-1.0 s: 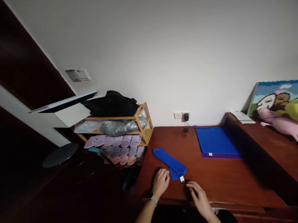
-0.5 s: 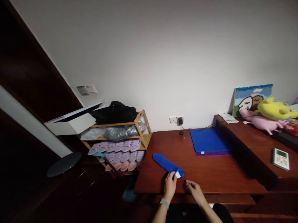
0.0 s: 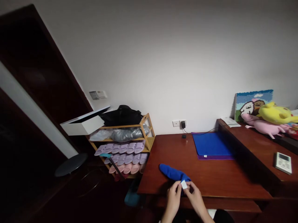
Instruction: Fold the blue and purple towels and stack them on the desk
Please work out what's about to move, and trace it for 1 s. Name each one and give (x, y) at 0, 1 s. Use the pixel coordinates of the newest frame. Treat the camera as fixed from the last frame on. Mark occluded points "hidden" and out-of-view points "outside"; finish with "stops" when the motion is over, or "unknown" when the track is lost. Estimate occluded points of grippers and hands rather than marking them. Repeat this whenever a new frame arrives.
blue towel with white tag: (175, 174) (174, 185)

